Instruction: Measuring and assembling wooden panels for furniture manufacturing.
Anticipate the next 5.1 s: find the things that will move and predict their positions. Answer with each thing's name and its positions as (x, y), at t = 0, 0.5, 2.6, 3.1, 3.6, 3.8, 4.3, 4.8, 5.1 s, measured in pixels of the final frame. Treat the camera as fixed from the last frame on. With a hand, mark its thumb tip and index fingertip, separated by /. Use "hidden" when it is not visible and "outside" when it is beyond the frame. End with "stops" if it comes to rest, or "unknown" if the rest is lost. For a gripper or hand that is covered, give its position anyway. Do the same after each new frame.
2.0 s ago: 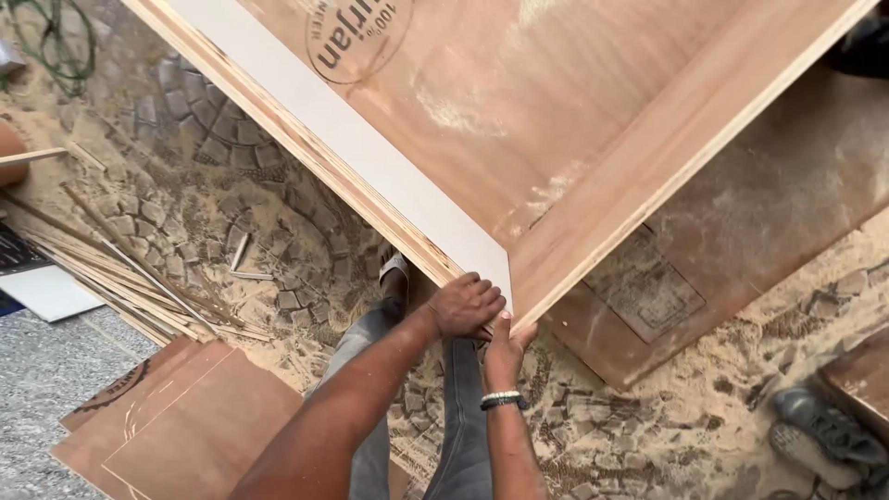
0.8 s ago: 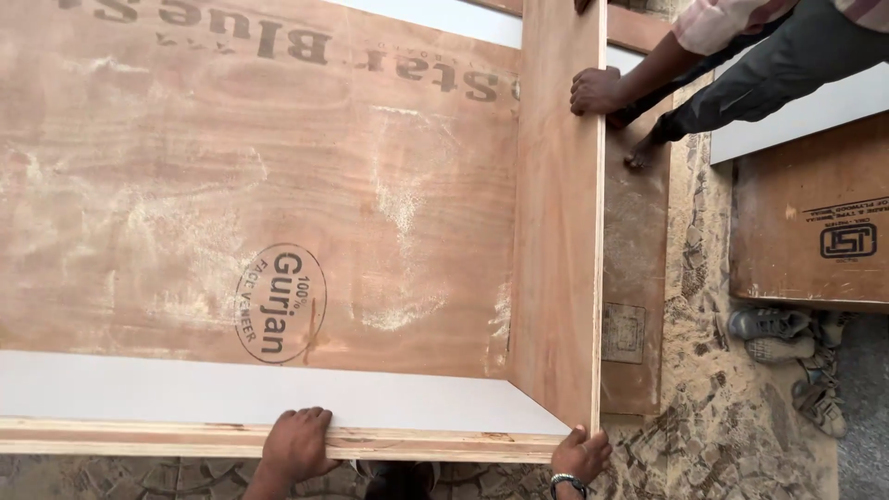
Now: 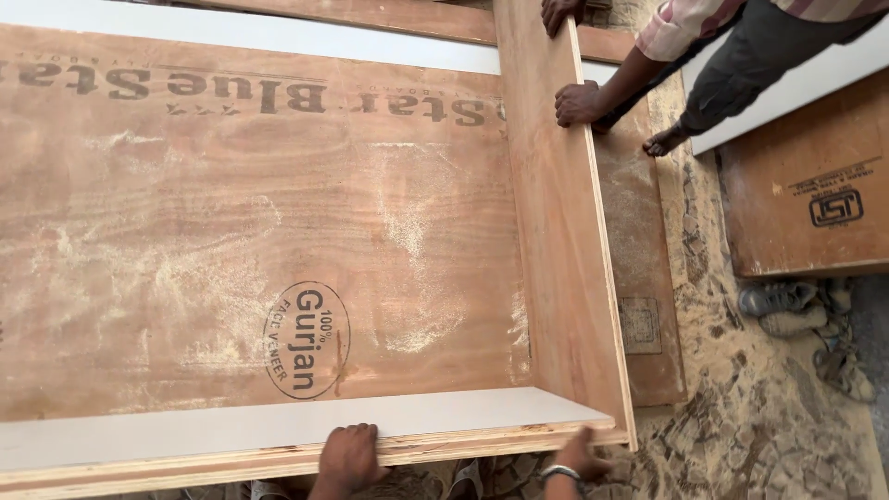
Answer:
white laminated plywood panel: (250, 442) (236, 422) (110, 491) (163, 477) (200, 439) (202, 435) (205, 430) (207, 429) (198, 431)
left hand: (385, 472)/(370, 446) (267, 460)/(256, 403) outside/(179, 493) outside/(169, 485) (183, 479)/(169, 448) (180, 480)/(168, 446) (183, 482)/(178, 435) (187, 483)/(180, 435) (185, 483)/(174, 441)
right hand: (591, 428)/(618, 465) (469, 405)/(487, 436) unknown

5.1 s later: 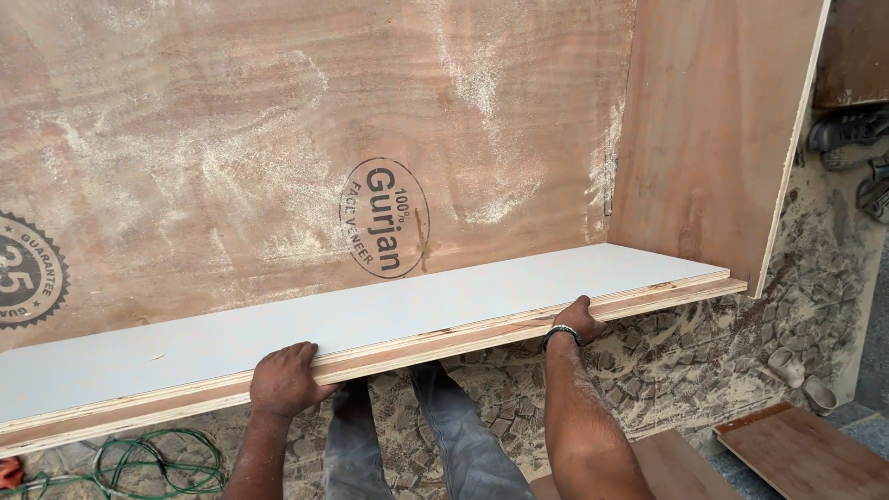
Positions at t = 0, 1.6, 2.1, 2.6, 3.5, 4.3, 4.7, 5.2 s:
white laminated plywood panel: (331, 333) (229, 400) (230, 398) (235, 380) (260, 343) (140, 377) (196, 425) (167, 400)
left hand: (342, 384)/(310, 346) (316, 412)/(279, 396) (316, 410)/(280, 395) (316, 414)/(277, 395) (297, 386)/(270, 357) outside outside outside

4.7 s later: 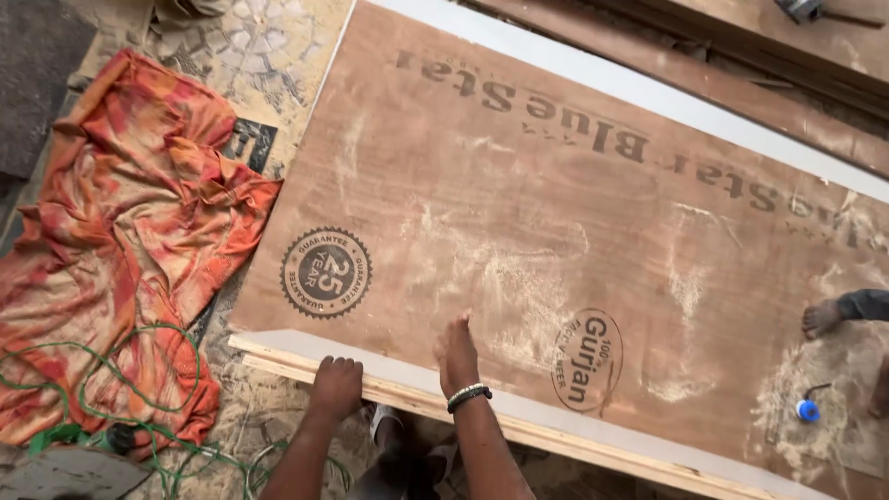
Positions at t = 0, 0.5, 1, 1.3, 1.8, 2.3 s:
white laminated plywood panel: (507, 417) (514, 389) (506, 399) (536, 403) (536, 393) (543, 385)
left hand: (359, 385)/(355, 373) (369, 372)/(363, 359) (360, 400)/(360, 359) (359, 382)/(364, 351) (360, 371)/(370, 335) (358, 371)/(368, 333)
right hand: (469, 314)/(454, 339) (436, 356)/(446, 343) (421, 382)/(447, 373) (506, 322)/(496, 313) (519, 321)/(504, 292) (481, 360)/(496, 362)

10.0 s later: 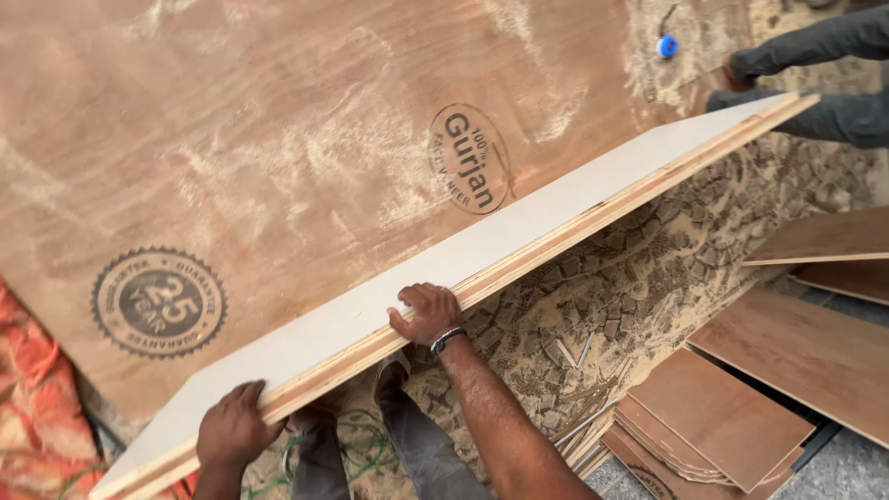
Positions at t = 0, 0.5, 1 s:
white laminated plywood panel: (458, 267) (465, 275) (474, 278)

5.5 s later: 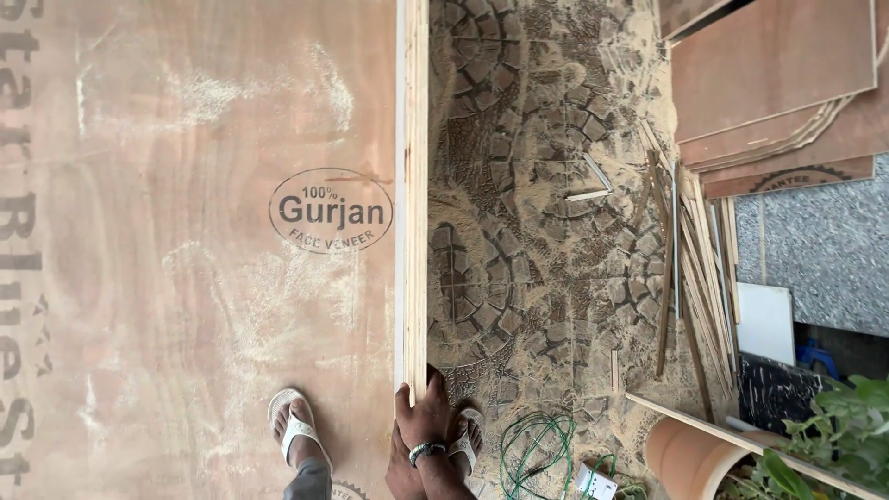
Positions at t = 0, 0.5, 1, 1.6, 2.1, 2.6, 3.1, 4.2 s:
white laminated plywood panel: (411, 222) (419, 261) (426, 260) (424, 256) (419, 263) (416, 273) stops
right hand: (404, 385)/(426, 373) (407, 393)/(428, 377) (412, 385)/(433, 375) (413, 386)/(437, 370) (416, 384)/(439, 368) (418, 382)/(445, 363) (418, 381)/(442, 362) (421, 375)/(445, 360)

